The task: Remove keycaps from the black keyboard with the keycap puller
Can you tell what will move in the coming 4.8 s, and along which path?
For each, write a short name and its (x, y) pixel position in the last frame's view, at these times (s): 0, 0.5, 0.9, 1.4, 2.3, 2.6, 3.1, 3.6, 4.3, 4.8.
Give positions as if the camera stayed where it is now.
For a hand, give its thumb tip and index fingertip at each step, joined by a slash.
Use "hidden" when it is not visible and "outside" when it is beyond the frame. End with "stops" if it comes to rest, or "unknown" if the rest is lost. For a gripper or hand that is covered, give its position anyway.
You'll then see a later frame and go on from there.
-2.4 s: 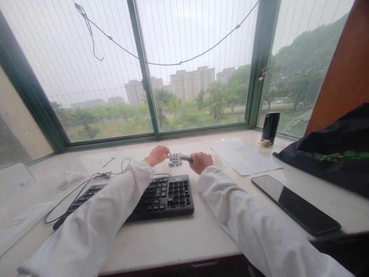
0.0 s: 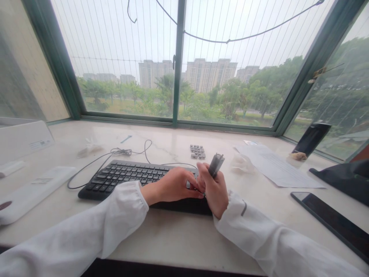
gray keycap puller: (215, 171) (208, 177) (204, 198) (215, 157) (203, 164) (206, 162) (215, 154) (212, 155) stops
black keycap: hidden hidden hidden (190, 168) (192, 167) (188, 164) (184, 150) (193, 151) stops
left hand: (202, 196)/(202, 195) (199, 196)/(196, 194) (197, 194)/(193, 194) (191, 173)/(189, 170) (191, 172)/(191, 167) (187, 167)/(187, 164) (182, 153)/(181, 150) (192, 152)/(189, 151) stops

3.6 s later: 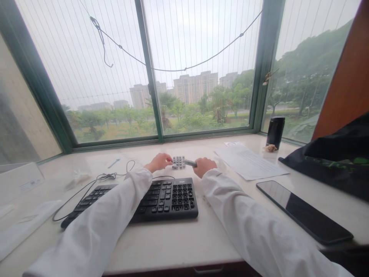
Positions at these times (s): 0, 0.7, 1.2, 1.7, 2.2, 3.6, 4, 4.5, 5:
gray keycap puller: (191, 163) (191, 164) (191, 165) (191, 165) (192, 161) (180, 157) (176, 158) (182, 158) (174, 162)
left hand: (174, 163)/(172, 163) (174, 164)/(175, 164) (173, 163)/(173, 164) (173, 162)/(174, 163) (170, 176)/(170, 175) (170, 182)/(168, 181) stops
right hand: (196, 166)/(198, 167) (195, 168)/(197, 168) (195, 168)/(197, 168) (194, 168)/(196, 168) (191, 163)/(195, 166) (170, 155)/(177, 166) (165, 157)/(173, 167) (173, 159)/(177, 166) unknown

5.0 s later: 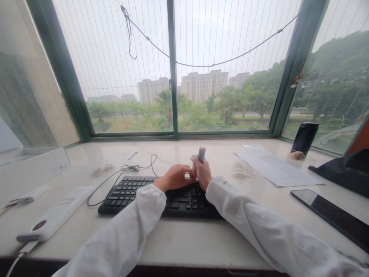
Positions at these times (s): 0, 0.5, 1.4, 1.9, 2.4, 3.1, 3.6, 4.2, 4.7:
gray keycap puller: (202, 160) (195, 163) (199, 164) (201, 163) (205, 160) (208, 164) stops
black keycap: hidden hidden (190, 168) (191, 167) (191, 168) (186, 162) (187, 155) stops
left hand: (194, 180)/(194, 180) (192, 180)/(191, 175) (190, 170)/(193, 167) (190, 169)/(192, 166) (191, 169)/(191, 168) (185, 162)/(185, 161) (187, 156)/(186, 155) stops

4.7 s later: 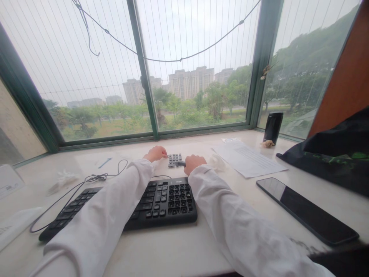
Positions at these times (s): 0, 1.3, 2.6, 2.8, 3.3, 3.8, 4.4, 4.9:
gray keycap puller: (182, 164) (179, 159) (198, 142) (198, 143) (177, 157) (173, 161) (182, 160) (169, 161)
left hand: (167, 158)/(166, 156) (163, 168)/(162, 168) (164, 188)/(162, 191) (164, 188)/(163, 190) (163, 187)/(162, 189) (162, 187)/(164, 187) (163, 188)/(162, 190) (164, 189)/(165, 187)
right hand: (187, 168)/(188, 165) (182, 162)/(185, 162) (187, 144)/(194, 151) (187, 144)/(193, 152) (166, 157)/(174, 168) (163, 161)/(168, 174) (172, 159)/(177, 170) (158, 164)/(166, 173)

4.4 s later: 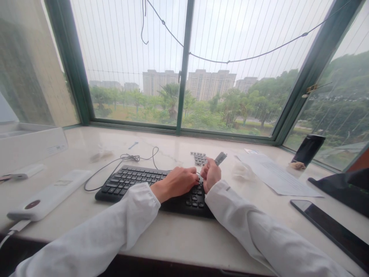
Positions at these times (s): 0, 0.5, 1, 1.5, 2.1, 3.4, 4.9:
gray keycap puller: (219, 161) (208, 159) (210, 158) (198, 165) (202, 165) (205, 168) (208, 164)
left hand: (197, 182)/(194, 183) (198, 183)/(197, 181) (198, 183)/(197, 181) (194, 181)/(195, 178) (197, 182)/(196, 181) (197, 172)/(194, 173) (190, 169)/(188, 166)
right hand: (207, 157)/(212, 169) (196, 158)/(203, 169) (198, 157)/(204, 169) (188, 166)/(193, 178) (191, 165)/(197, 177) (197, 173)/(197, 170) (204, 164)/(202, 164)

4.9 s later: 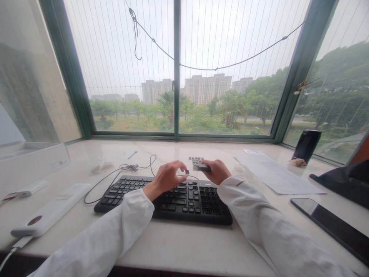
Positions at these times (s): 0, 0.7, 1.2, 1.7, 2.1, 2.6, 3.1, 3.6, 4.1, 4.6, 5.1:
gray keycap puller: (205, 168) (208, 169) (207, 169) (206, 170) (206, 170) (207, 171) (207, 168) (206, 158) (214, 158) (208, 165) (210, 165)
black keycap: (187, 172) (185, 163) (190, 159) stops
left hand: (187, 175)/(185, 172) (185, 165)/(183, 165) (189, 160)/(188, 159) (189, 160)/(188, 159) (189, 160)/(187, 158) (189, 160)/(188, 159) (192, 156)/(189, 155) (196, 192)/(194, 189) (194, 195)/(195, 191) (193, 192)/(195, 192) (194, 191)/(195, 191)
right hand: (201, 169)/(199, 169) (214, 174)/(214, 171) (213, 174)/(212, 171) (212, 176)/(212, 171) (212, 176)/(212, 172) (212, 176)/(212, 172) (212, 174)/(212, 170) (204, 159)/(206, 166) (203, 154)/(211, 168) (197, 161)/(204, 177) (198, 162)/(205, 176)

